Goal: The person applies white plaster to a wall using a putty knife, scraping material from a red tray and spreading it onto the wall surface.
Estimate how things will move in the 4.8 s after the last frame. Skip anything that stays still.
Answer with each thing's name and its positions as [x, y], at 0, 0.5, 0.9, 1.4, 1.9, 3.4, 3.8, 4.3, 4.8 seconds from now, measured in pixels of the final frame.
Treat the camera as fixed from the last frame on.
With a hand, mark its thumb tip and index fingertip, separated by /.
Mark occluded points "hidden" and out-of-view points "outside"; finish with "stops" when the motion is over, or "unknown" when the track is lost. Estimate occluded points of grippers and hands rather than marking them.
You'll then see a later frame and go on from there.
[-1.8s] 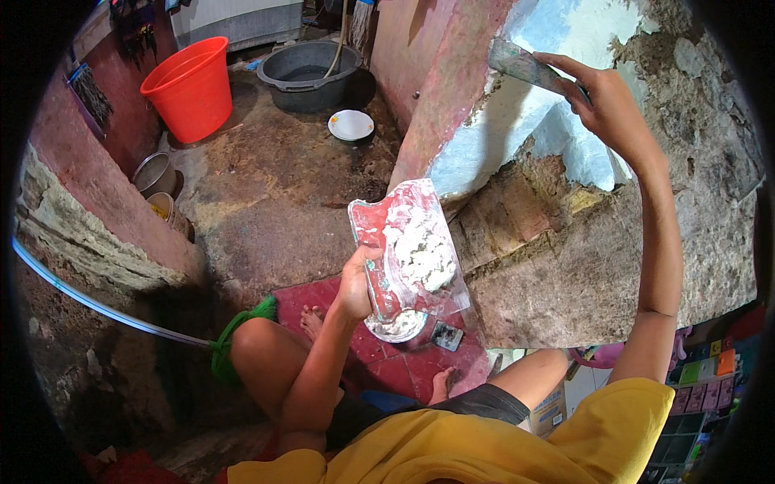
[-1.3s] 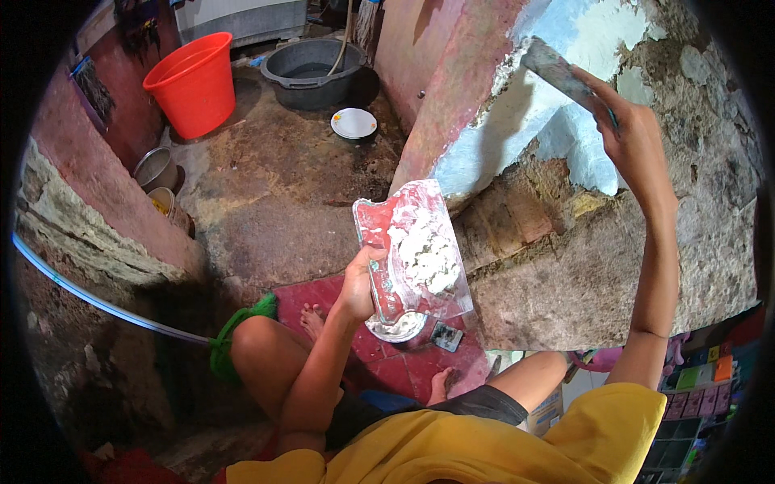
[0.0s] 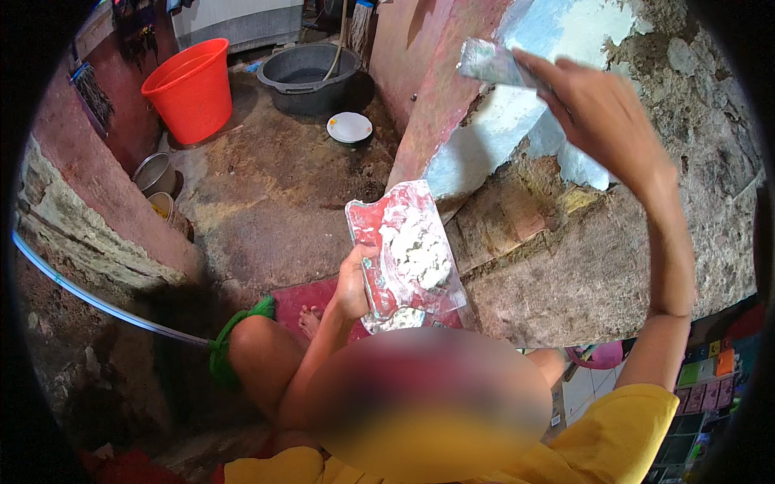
putty knife with green handle: [530, 75] [558, 53] [582, 35] [539, 85] [545, 102] [530, 66] [533, 85] [540, 74] [558, 74]
red plaster tray: [404, 253] [405, 250] [406, 249] [401, 253] [403, 251] [409, 187] [430, 181] [418, 200] [423, 204]
left hand: [374, 247]/[402, 234] [373, 247]/[392, 239] [373, 245]/[395, 238] [371, 248]/[398, 237] [373, 248]/[399, 236] [371, 176]/[393, 160] [394, 169]/[416, 159] [385, 191]/[407, 179] [391, 195]/[417, 184]
right hand: [555, 93]/[531, 60] [487, 39]/[496, 41] [484, 46]/[477, 44] [565, 105]/[547, 82] [562, 122]/[552, 99] [542, 71]/[526, 62] [552, 94]/[527, 78] [570, 82]/[536, 67] [590, 83]/[555, 65]

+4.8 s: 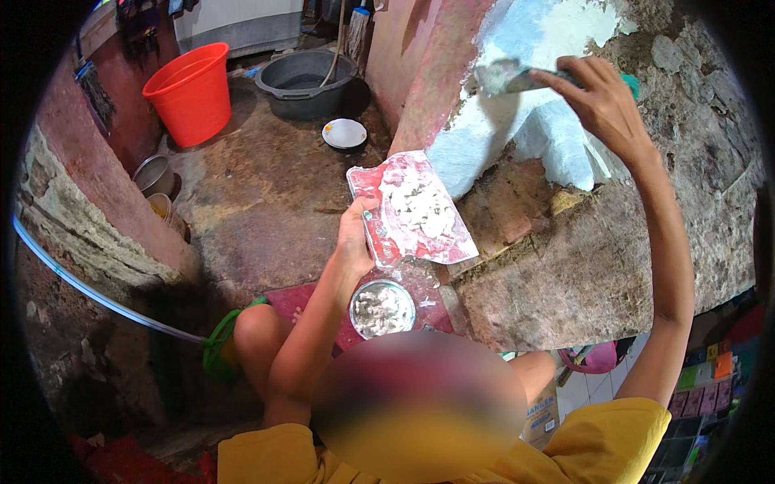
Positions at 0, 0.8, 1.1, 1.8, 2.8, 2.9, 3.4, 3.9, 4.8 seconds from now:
putty knife with green handle: [541, 79] [521, 25] [513, 13] [537, 18] [548, 12] [543, 15] [541, 12] [521, 13] [476, 202]
left hand: [378, 199]/[404, 189] [381, 207]/[405, 199] [377, 208]/[401, 198] [372, 210]/[397, 199] [373, 210]/[398, 203] [372, 210]/[396, 202] [376, 212]/[400, 203] [371, 211]/[395, 203] [356, 212]/[386, 192]
right hand: [575, 87]/[537, 70] [545, 35]/[505, 36] [542, 14]/[500, 13] [559, 22]/[522, 18] [569, 23]/[540, 12] [565, 26]/[536, 15] [566, 21]/[539, 13] [538, 17]/[507, 13] [466, 206]/[457, 180]

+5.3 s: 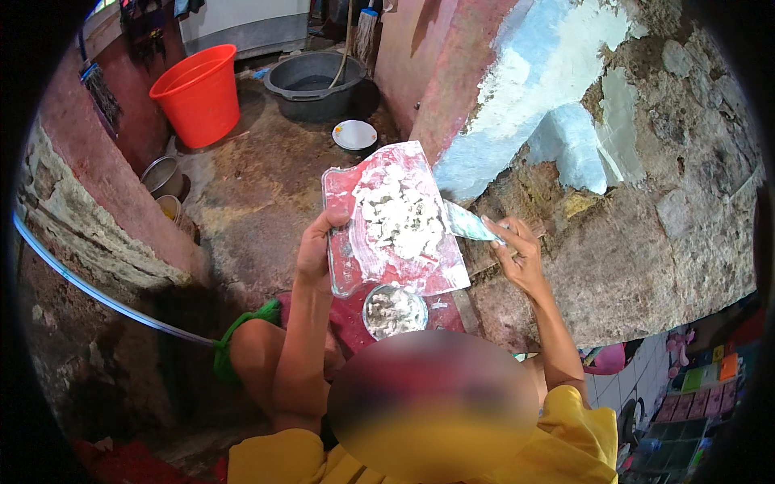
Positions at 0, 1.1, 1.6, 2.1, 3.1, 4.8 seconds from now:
putty knife with green handle: [489, 232] [505, 276] [495, 280] [519, 223] [534, 122] [522, 161]
red plaster tray: [391, 221] [386, 222] [405, 234] [411, 226] [399, 220] [361, 198]
left hand: [339, 216]/[364, 196] [348, 226]/[368, 219] [375, 244]/[394, 230] [376, 221]/[397, 210] [369, 216]/[389, 204] [313, 203]/[334, 182]
right hand: [492, 242]/[487, 219] [512, 283]/[509, 252] [501, 291]/[497, 260] [524, 242]/[521, 213] [570, 148]/[533, 117] [549, 201]/[522, 165]

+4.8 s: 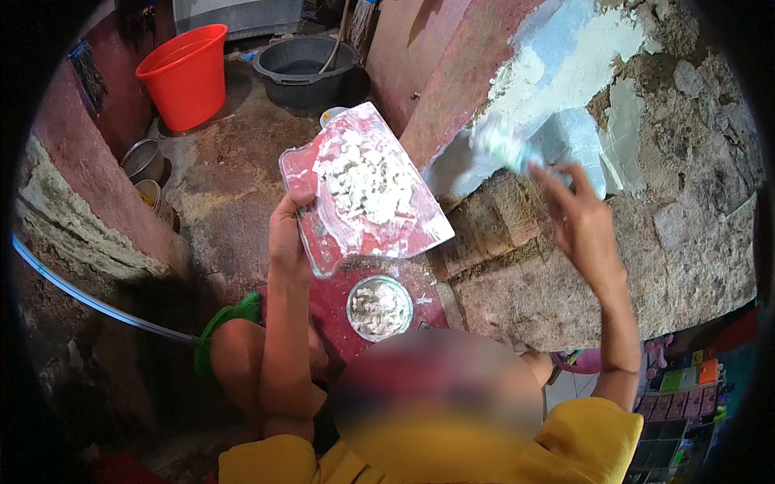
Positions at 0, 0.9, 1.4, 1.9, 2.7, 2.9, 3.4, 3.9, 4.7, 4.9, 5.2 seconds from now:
putty knife with green handle: [533, 163] [520, 130] [536, 103] [517, 124] [541, 107] [544, 105] [548, 109] [479, 205] [509, 261] [494, 277] [493, 276]
red plaster tray: [361, 190] [354, 194] [358, 194] [357, 193] [357, 197] [359, 196] [361, 197] [399, 217] [371, 220] [375, 214] [387, 217]
left hand: [309, 194]/[331, 171] [309, 196]/[331, 172] [314, 196]/[334, 174] [314, 196]/[334, 175] [316, 198]/[334, 182] [319, 197]/[338, 181] [322, 199]/[342, 182] [342, 205]/[370, 189] [327, 219]/[345, 207] [331, 217]/[351, 206] [344, 224]/[365, 214]
right hand: [555, 205]/[534, 168] [539, 158]/[528, 137] [559, 138]/[542, 101] [543, 167]/[524, 126] [574, 146]/[544, 106] [576, 142]/[544, 104] [577, 141]/[549, 107] [517, 231]/[490, 197] [522, 266]/[507, 242] [504, 285]/[496, 263] [501, 285]/[494, 260]

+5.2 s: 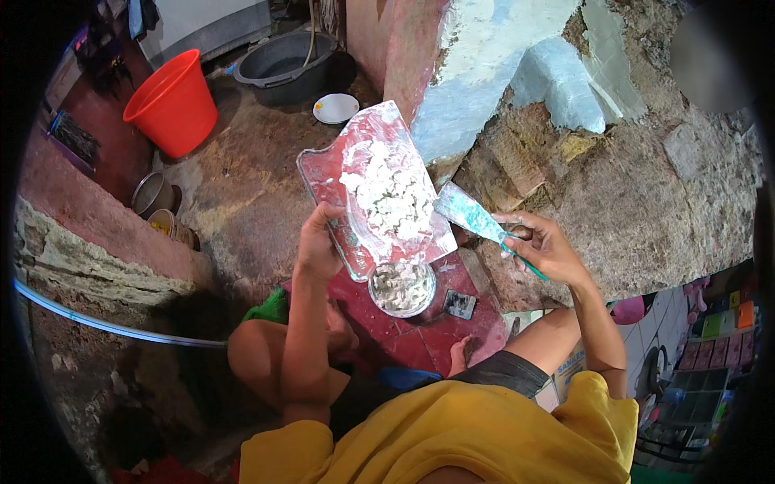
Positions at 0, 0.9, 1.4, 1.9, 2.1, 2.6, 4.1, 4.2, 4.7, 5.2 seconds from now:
putty knife with green handle: [498, 234] [502, 178] [538, 84] [533, 52] [534, 38] [526, 47] [535, 10] [543, 7] [541, 17] [527, 28]
red plaster tray: [377, 192] [390, 206] [381, 201] stops
left hand: [336, 208]/[356, 194] [350, 205]/[371, 187] [343, 200]/[366, 181] [344, 199]/[372, 182] [345, 199]/[374, 183] stops
right hand: [508, 242]/[497, 217] [504, 198]/[499, 163] [549, 88]/[539, 92] [537, 47]/[547, 58] [537, 32]/[550, 43] [533, 39]/[545, 46] outside/[549, 9] outside/[556, 8] [540, 7]/[550, 16] [526, 13]/[540, 21]

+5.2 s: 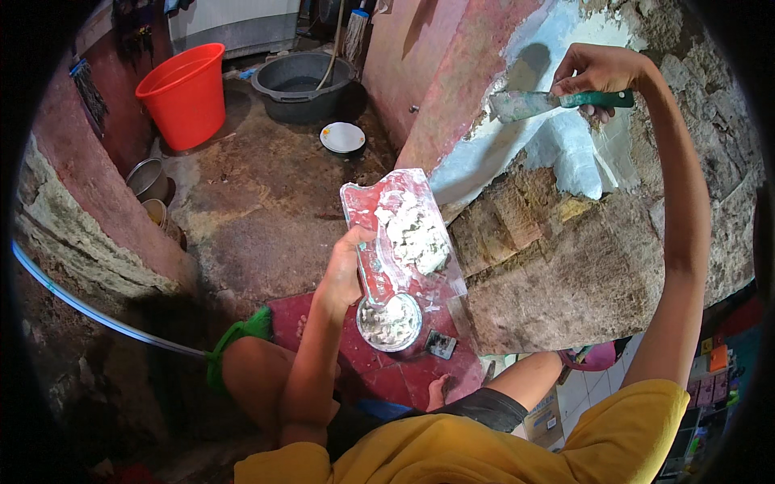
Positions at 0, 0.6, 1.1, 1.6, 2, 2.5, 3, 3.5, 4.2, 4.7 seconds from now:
putty knife with green handle: [556, 102] [552, 97] [552, 157] [493, 248] [503, 255] [507, 245] [512, 260] [552, 116] [532, 129] [506, 176]
red plaster tray: [402, 237] [402, 238] [401, 235] [394, 241] [399, 240] [396, 235] [376, 223] [366, 217] stops
left hand: [371, 231]/[397, 220] [371, 231]/[396, 220] [367, 229]/[393, 212] [347, 233]/[369, 215] [349, 232]/[372, 214] [345, 227]/[367, 210] [315, 225]/[338, 200] [315, 218]/[336, 194] [315, 219]/[336, 197] [313, 217]/[331, 198]
right hand: [560, 89]/[567, 96] [555, 87]/[562, 94] [572, 149]/[555, 151] [493, 245]/[489, 253] [507, 252]/[494, 258] [510, 264]/[504, 244] [519, 262]/[514, 240] [581, 158]/[555, 120] [554, 165]/[538, 126] [532, 204]/[514, 167]

